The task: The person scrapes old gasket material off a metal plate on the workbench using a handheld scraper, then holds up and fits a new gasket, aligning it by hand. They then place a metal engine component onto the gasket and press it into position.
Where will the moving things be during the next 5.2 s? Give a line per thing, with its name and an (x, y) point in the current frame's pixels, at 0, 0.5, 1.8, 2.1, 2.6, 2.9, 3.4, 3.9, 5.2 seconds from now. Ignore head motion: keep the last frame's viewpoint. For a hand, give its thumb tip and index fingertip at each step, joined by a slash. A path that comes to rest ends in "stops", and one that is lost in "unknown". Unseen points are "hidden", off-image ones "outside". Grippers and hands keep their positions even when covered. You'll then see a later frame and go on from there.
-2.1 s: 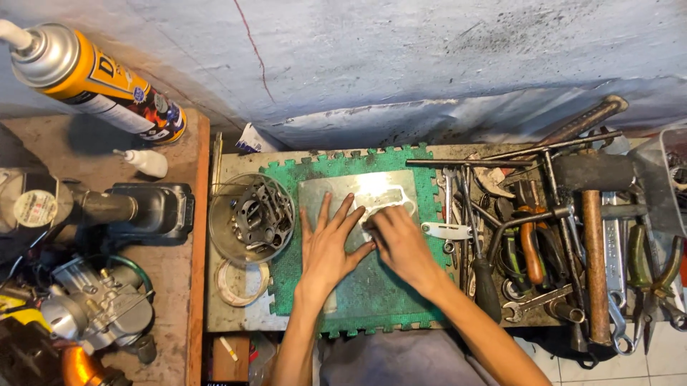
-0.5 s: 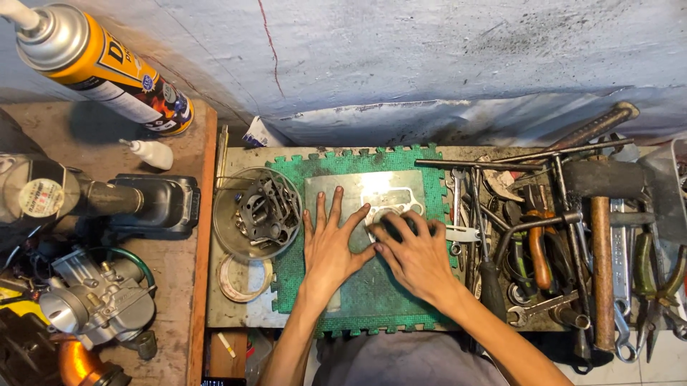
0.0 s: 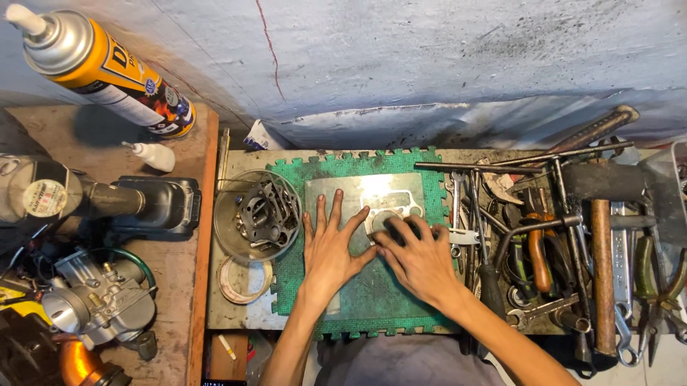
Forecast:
silver metal cylinder gasket: (393, 214) (387, 213) (388, 222) (389, 221) (384, 219) stops
short dark scraper stick: (380, 240) (374, 225) (411, 232) (398, 246) (407, 222) (401, 231) (397, 228) stops
left hand: (378, 251)/(366, 208) (375, 249)/(359, 199) (378, 250)/(361, 203) (380, 251)/(361, 205) (376, 247)/(364, 204) (370, 247)/(378, 209) (380, 250)/(380, 203) (382, 247)/(366, 196) (382, 249)/(364, 198)
right hand: (384, 253)/(377, 234) (377, 240)/(371, 220) (414, 248)/(407, 227) (405, 262)/(391, 241) (406, 239)/(401, 217) (404, 248)/(395, 226) (399, 243)/(390, 222) stops

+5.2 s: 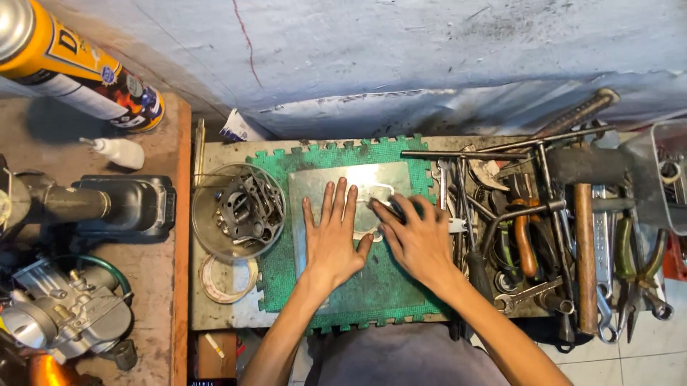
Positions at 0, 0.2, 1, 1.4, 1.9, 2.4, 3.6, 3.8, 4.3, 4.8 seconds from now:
short dark scraper stick: (384, 210) (389, 212) (397, 214) (395, 211) (391, 222) (378, 205) (359, 213) (370, 207) (364, 206) (361, 222)
left hand: (369, 236)/(350, 184) (371, 236)/(351, 185) (372, 237)/(350, 184) (371, 234)/(350, 182) (372, 235)/(351, 182) (371, 237)/(351, 185) (355, 235)/(339, 176) (371, 238)/(339, 179) (368, 239)/(339, 179) (357, 241)/(340, 179)
right hand: (382, 229)/(376, 203) (388, 230)/(380, 206) (396, 232)/(389, 209) (394, 226)/(387, 207) (387, 239)/(382, 216) (375, 220)/(369, 199) (357, 230)/(351, 208) (365, 220)/(359, 201) (366, 217)/(357, 201) (359, 236)/(350, 221)

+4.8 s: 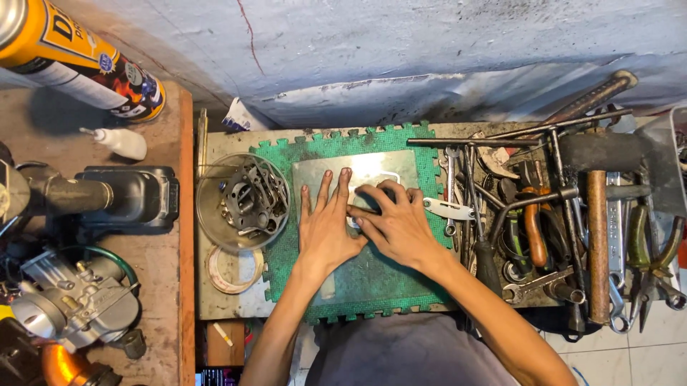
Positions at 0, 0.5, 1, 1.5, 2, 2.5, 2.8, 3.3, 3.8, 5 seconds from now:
silver metal cylinder gasket: (372, 200) (374, 199) (371, 199) (373, 201) (374, 201) (367, 196) (365, 194) (371, 204) (368, 214) (363, 171)
short dark scraper stick: (362, 212) (366, 226) (360, 217) (366, 227) (424, 156) (441, 170) stops
left hand: (359, 231)/(340, 168) (358, 231)/(341, 167) (362, 229)/(339, 168) (363, 233)/(340, 168) (376, 231)/(341, 168) (354, 207)/(354, 200) (394, 218)/(396, 203) (371, 209)/(361, 185) (354, 222)/(361, 190) (372, 188)/(351, 128)
right hand: (360, 226)/(352, 211) (366, 238)/(356, 229) (361, 227)/(350, 216) (367, 238)/(356, 229) (416, 196)/(420, 170) (507, 204)/(513, 199) (590, 217)/(591, 214) (471, 207)/(475, 198) (396, 206)/(392, 177) (387, 207)/(390, 190)

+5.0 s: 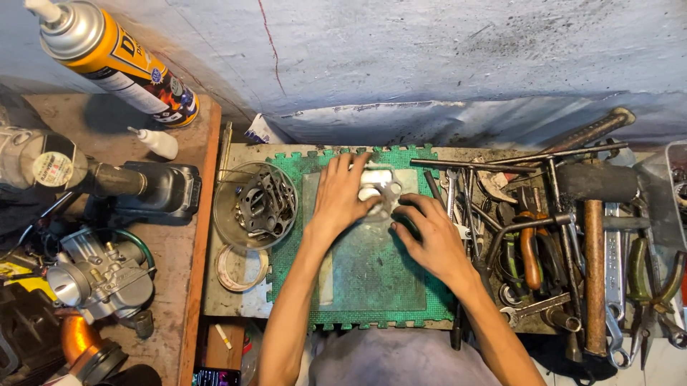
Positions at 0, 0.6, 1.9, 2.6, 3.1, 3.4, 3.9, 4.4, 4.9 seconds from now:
silver metal cylinder gasket: (376, 193) (380, 209) (384, 231) (373, 212) (371, 216) (382, 209) (394, 194) (382, 210) (390, 204)
left hand: (383, 210)/(368, 155) (349, 204)/(339, 187) (369, 231)/(369, 200) (356, 207)/(347, 184) (362, 209)/(350, 189) (365, 210)/(353, 186) (372, 222)/(378, 182) (370, 205)/(372, 210) (369, 207)/(367, 210)
right hand: (395, 228)/(398, 212) (431, 217)/(428, 212) (442, 196)/(440, 178) (432, 206)/(427, 195) (401, 254)/(408, 199) (414, 232)/(418, 211) (428, 230)/(433, 221) (419, 224)/(427, 201) (426, 219)/(437, 200)

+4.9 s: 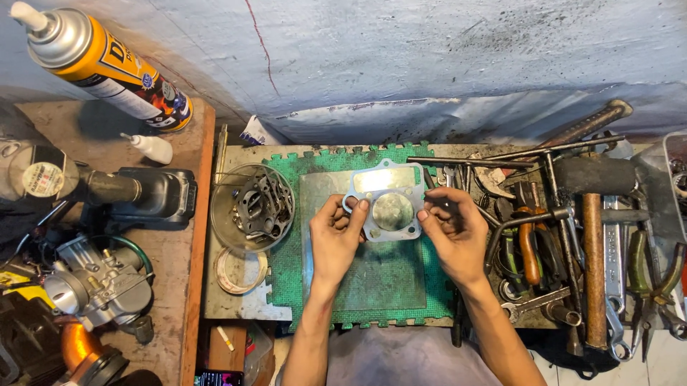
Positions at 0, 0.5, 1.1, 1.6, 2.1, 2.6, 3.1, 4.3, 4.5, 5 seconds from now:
silver metal cylinder gasket: (384, 202) (399, 198) (388, 201) (391, 230) (386, 244) (387, 240) (362, 243) (365, 237) stops
short dark scraper stick: (429, 181) (429, 181) (429, 181) (429, 181) (429, 181) (429, 181) (383, 206) (395, 222) (389, 228) (393, 221)
left hand: (364, 206)/(361, 208) (339, 206)/(349, 214) (315, 211)/(348, 175) (371, 214)/(391, 211) (370, 218)/(384, 219) (360, 211)/(378, 214) (349, 226)/(346, 218) (376, 239)/(369, 214) stops
right hand: (421, 215)/(431, 196) (435, 211)/(448, 187) (395, 225)/(405, 222) (381, 221)/(422, 178) (396, 217)/(395, 199) (430, 200)/(428, 195) (387, 203)/(386, 185) (386, 223)/(389, 204) (387, 235)/(386, 216) (384, 225)/(383, 207)

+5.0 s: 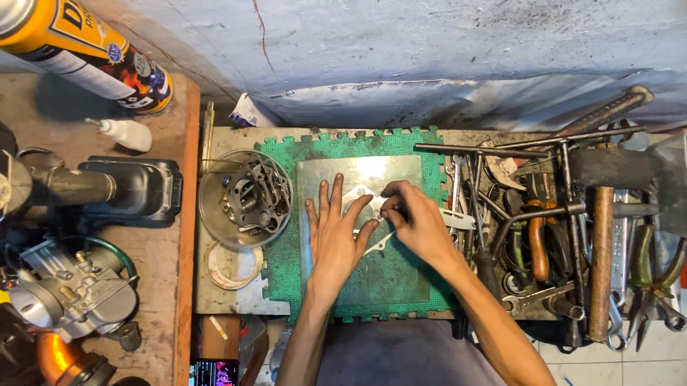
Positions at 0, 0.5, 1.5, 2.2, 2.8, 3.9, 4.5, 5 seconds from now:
silver metal cylinder gasket: (367, 220) (368, 222) (366, 213) (384, 229) (371, 207) (370, 204) stops
short dark scraper stick: (396, 207) (398, 210) (430, 186) (434, 190) stops
dark gray cylinder gasket: (257, 197) (257, 197) (257, 197) (257, 197) (257, 197) (257, 193) (210, 207) (186, 213)
left hand: (376, 223)/(368, 196) (376, 222)/(368, 195) (370, 221)/(363, 198) (365, 234)/(356, 218) (352, 236)/(352, 228) (284, 216)/(265, 198) (210, 217)/(203, 211) (185, 218)/(175, 215)
right hand: (385, 210)/(385, 191) (389, 211)/(387, 195) (427, 188)/(427, 176) (404, 209)/(405, 199) (404, 211)/(400, 202) (400, 210)/(392, 207) (396, 215)/(388, 211) (392, 219)/(383, 215)

